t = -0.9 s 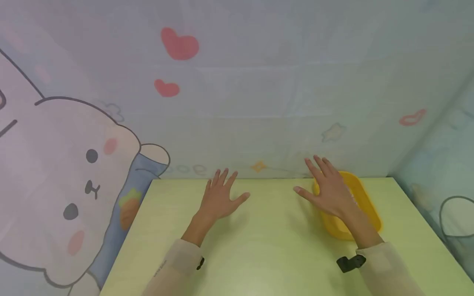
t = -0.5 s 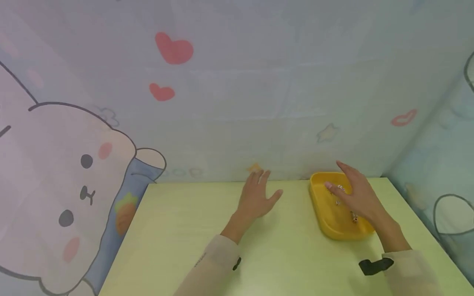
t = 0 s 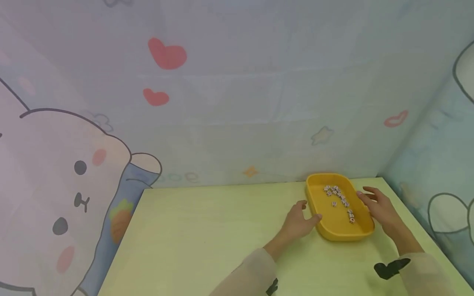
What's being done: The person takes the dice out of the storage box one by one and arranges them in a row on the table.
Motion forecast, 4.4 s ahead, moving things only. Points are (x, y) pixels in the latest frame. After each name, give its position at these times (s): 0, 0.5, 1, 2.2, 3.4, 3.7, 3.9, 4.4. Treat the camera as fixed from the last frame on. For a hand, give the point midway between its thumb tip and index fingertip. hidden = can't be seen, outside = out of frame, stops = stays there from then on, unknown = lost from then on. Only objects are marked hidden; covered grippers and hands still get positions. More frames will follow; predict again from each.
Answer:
small white die: (352, 220) (352, 220) (352, 220) (352, 220) (347, 222) (346, 214) (342, 207) (300, 209)
left hand: (307, 204) (309, 209) (305, 210) (339, 215) (340, 218) (340, 211) (335, 205) (297, 206)
right hand: (351, 187) (347, 193) (344, 196) (344, 200) stops

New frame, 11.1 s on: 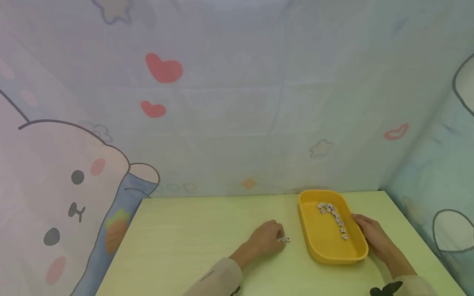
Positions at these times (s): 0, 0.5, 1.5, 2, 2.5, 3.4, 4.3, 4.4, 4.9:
left hand: (279, 235) (278, 234) (282, 235) (284, 231) (310, 215) (338, 231) unknown

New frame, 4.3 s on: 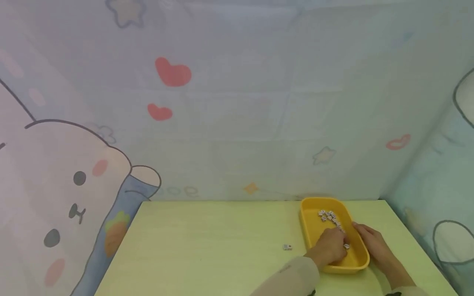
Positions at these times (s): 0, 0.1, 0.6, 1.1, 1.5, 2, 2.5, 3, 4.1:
small white die: (347, 246) (347, 246) (346, 247) (347, 247) (350, 247) (333, 236) (287, 235) (281, 246) (282, 249)

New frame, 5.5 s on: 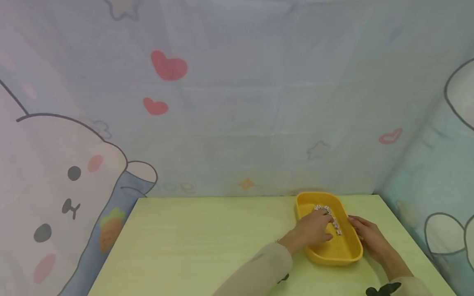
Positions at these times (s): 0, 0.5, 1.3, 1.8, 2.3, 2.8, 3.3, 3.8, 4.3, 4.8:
small white die: (339, 232) (339, 232) (339, 236) (342, 238) (313, 234) (275, 235) (274, 241) stops

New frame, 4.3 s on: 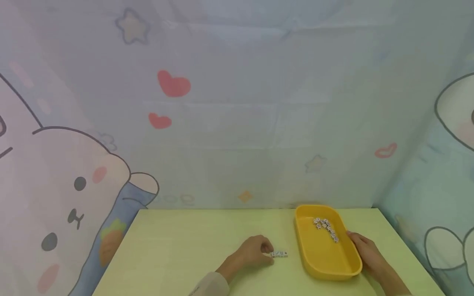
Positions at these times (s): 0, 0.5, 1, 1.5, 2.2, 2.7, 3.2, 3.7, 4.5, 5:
small white die: (335, 240) (335, 240) (335, 240) (335, 240) (335, 240) (335, 240) (335, 240) (335, 241) (339, 245) (322, 234)
left hand: (269, 251) (269, 253) (269, 251) (270, 251) (286, 234) (320, 227) (330, 234) (329, 236) (330, 239) (316, 231)

